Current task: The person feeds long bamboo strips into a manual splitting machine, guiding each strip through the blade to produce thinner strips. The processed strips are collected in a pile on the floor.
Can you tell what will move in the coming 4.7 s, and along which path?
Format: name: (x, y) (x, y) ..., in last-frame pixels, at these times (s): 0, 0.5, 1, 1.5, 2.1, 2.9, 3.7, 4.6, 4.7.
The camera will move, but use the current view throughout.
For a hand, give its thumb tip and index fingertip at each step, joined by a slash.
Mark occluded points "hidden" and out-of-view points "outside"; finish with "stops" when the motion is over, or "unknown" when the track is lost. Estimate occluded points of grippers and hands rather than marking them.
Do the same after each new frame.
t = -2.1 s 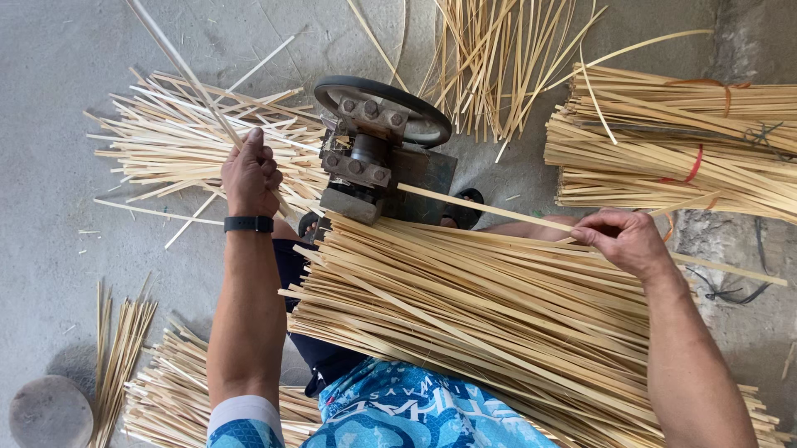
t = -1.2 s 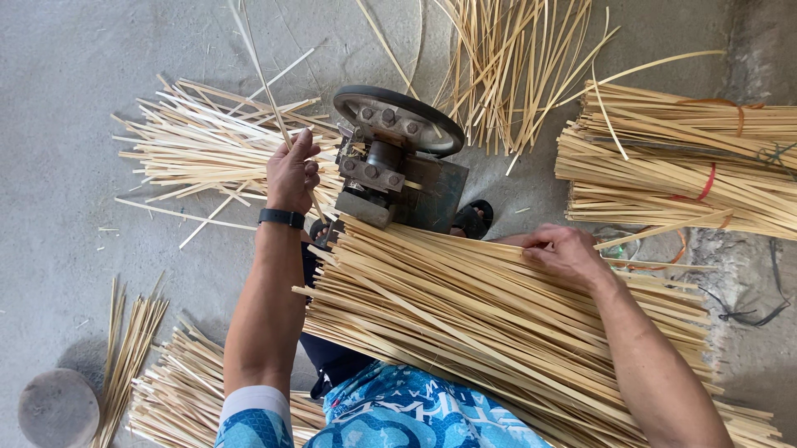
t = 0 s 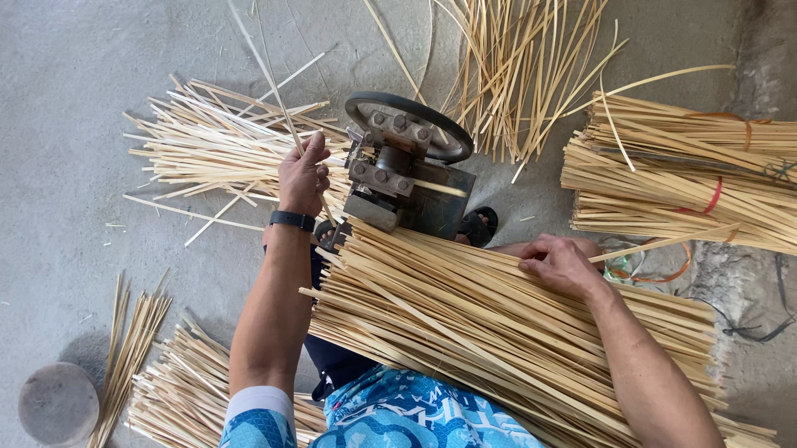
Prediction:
long flat bamboo strip: hidden (601, 256) (606, 257) (432, 191) hidden hidden hidden hidden hidden
long flat bamboo strip: hidden hidden hidden hidden (591, 251) (428, 187) hidden hidden hidden
long flat bamboo strip: hidden hidden hidden hidden hidden (565, 261) (619, 256) hidden hidden
right hand: (518, 263)/(518, 259) (591, 252)/(593, 248) (588, 253)/(592, 252) (521, 261)/(526, 255) (583, 251)/(584, 247) (541, 256)/(539, 255) (614, 261)/(621, 260) (599, 258)/(601, 264) (610, 251)/(612, 251)

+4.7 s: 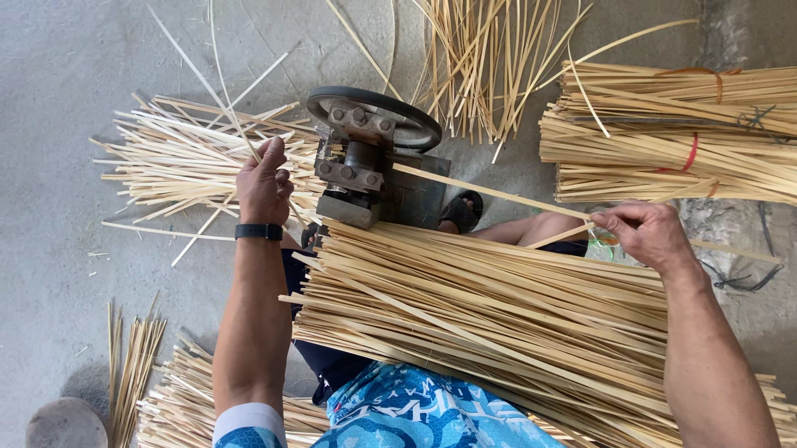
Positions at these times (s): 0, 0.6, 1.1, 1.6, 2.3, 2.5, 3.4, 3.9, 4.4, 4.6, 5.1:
long flat bamboo strip: (588, 218) (490, 206) hidden hidden hidden hidden hidden hidden hidden hidden hidden
long flat bamboo strip: hidden hidden hidden (581, 235) (554, 226) (548, 221) hidden hidden hidden hidden hidden
long flat bamboo strip: hidden hidden hidden hidden hidden hidden hidden (576, 249) (620, 222) (612, 230) (537, 219)
right hand: (592, 221)/(595, 221) (526, 235)/(536, 232) (524, 241)/(521, 231) (574, 237)/(572, 238) (531, 223)/(531, 223) (537, 222)/(535, 221) (556, 245)/(554, 237) (587, 248)/(590, 233) (633, 224)/(639, 222) (623, 229)/(622, 223) (532, 220)/(531, 215)

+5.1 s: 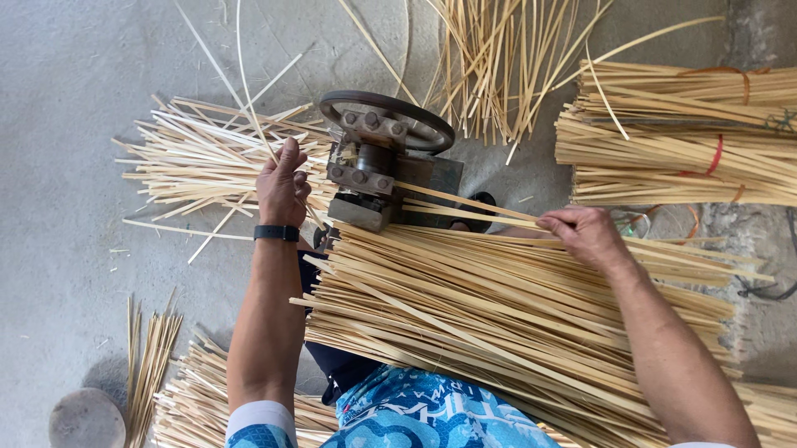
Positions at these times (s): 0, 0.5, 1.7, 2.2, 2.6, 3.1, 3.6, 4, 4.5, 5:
small bunch of thin split bamboo strips: (255, 122) (252, 130) hidden (348, 150) (412, 180) (113, 230) (119, 237) (161, 195) (198, 176) (232, 158)
long flat bamboo strip: (548, 221) (415, 186) hidden hidden hidden hidden hidden hidden hidden hidden
long flat bamboo strip: hidden hidden hidden hidden hidden hidden hidden (558, 243) (584, 235) (569, 223)
left hand: (287, 142)/(293, 146) (284, 143)/(292, 147) (76, 26)/(95, 46) (297, 203)/(314, 195) (272, 294)/(298, 281) (184, 271)/(215, 255) (174, 229)/(202, 211) (208, 191)/(222, 191) (231, 207)/(248, 205) (280, 169)/(285, 173)
right hand: (543, 222)/(542, 217) (528, 232)/(531, 222) (531, 248)/(534, 240) (479, 227)/(490, 173) (499, 157)/(493, 150) (570, 132)/(552, 134) (546, 147)/(524, 143) (534, 245)/(534, 240) (567, 238)/(560, 227) (513, 216)/(516, 204)

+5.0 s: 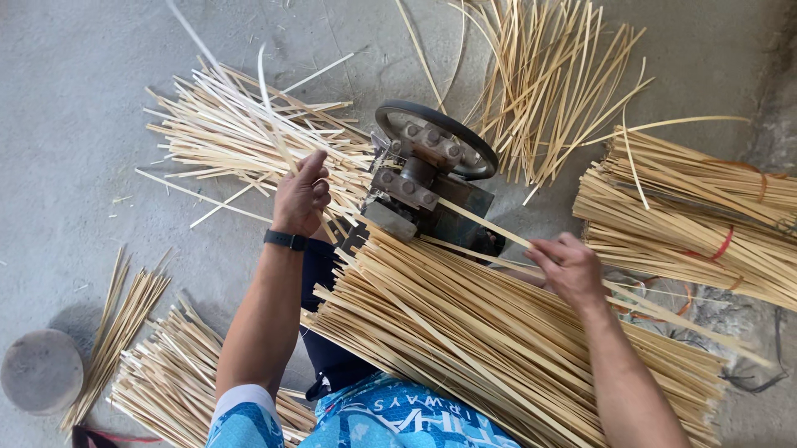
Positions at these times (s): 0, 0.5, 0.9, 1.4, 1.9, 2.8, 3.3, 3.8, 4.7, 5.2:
small bunch of thin split bamboo strips: (274, 131) (295, 113) (243, 100) (237, 105) (263, 111) (282, 119) (292, 117) (294, 117) (290, 103) (293, 105)
long flat bamboo strip: (579, 274) (340, 148) (208, 90) hidden hidden hidden hidden hidden hidden hidden
long flat bamboo strip: hidden hidden (568, 295) (581, 304) (584, 297) (441, 204) hidden hidden hidden hidden
long flat bamboo strip: hidden hidden hidden hidden hidden hidden (581, 281) (549, 256) hidden hidden
long flat bamboo strip: hidden hidden hidden hidden hidden hidden hidden hidden (562, 287) (601, 289)
left hand: (318, 153)/(320, 158) (339, 132)/(351, 137) (294, 116)/(310, 118) (275, 122)/(298, 119) (282, 126)/(302, 126) (325, 135)/(330, 138) (334, 137)/(336, 138) stops
right hand: (527, 254)/(531, 243) (524, 279)/(531, 272) (532, 290)/(536, 284) (541, 293)/(542, 286) (560, 293)/(557, 285) (534, 285)/(536, 278) (518, 253)/(516, 248) (524, 249)/(524, 241) (532, 279)/(536, 274) (556, 275)/(558, 265)

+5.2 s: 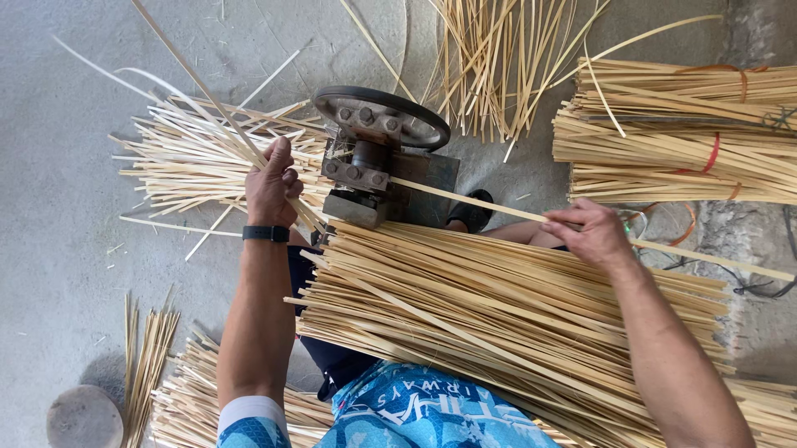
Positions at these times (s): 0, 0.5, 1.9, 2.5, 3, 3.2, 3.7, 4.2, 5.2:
small bunch of thin split bamboo strips: (230, 124) (252, 127) (224, 120) (238, 131) (236, 130) (238, 131) (248, 132) (231, 132) (238, 128)
long flat bamboo strip: (592, 231) (411, 187) hidden hidden hidden hidden hidden hidden hidden
long flat bamboo strip: hidden hidden hidden (550, 243) (595, 230) (540, 215) (403, 177) hidden hidden
long flat bamboo strip: hidden hidden hidden hidden hidden hidden hidden (593, 229) (263, 146)
left hand: (281, 142)/(286, 143) (293, 141)/(303, 145) (277, 140)/(282, 142) (282, 143)/(289, 143) (280, 143)/(287, 143) (287, 145)/(291, 143) (295, 142)/(302, 144) (257, 145)/(270, 143) (282, 140)/(296, 144)
right hand: (543, 228)/(544, 217) (516, 236)/(518, 220) (498, 212)/(498, 206) (535, 243)/(535, 238) (562, 222)/(557, 214) (524, 213)/(521, 206) (517, 248)/(519, 241) (537, 222)/(534, 209) (514, 250)/(515, 240)

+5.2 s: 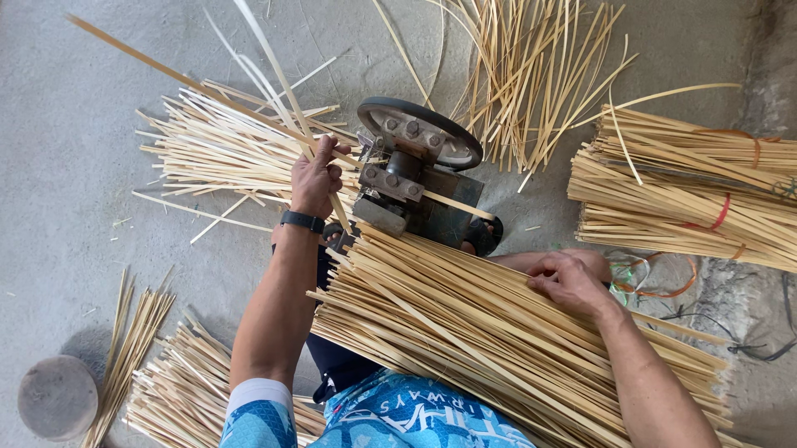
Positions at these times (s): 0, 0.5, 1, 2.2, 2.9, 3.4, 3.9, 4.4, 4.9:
large loose bundle of bamboo strips: (518, 341) (518, 341) (518, 341) (518, 341) (501, 335) (516, 344) (501, 346) (491, 345) (508, 358)
small bunch of thin split bamboo strips: (286, 118) (237, 113) (275, 124) (286, 129) (231, 115) outside (545, 70) stops
left hand: (325, 137)/(335, 143) (262, 126)/(281, 128) (299, 138)/(314, 144) (317, 146)/(325, 157) (269, 154)/(283, 150) (564, 34)/(572, 45) (530, 245)/(511, 241) (333, 355)/(348, 351) (357, 348)/(377, 348)
right hand: (527, 279)/(528, 270) (579, 262)/(580, 256) (571, 252)/(576, 248) (525, 274)/(523, 263) (474, 252)/(458, 266) (461, 260)/(447, 259) (442, 265)/(450, 278) (440, 282)/(426, 278) (453, 303)/(452, 256)

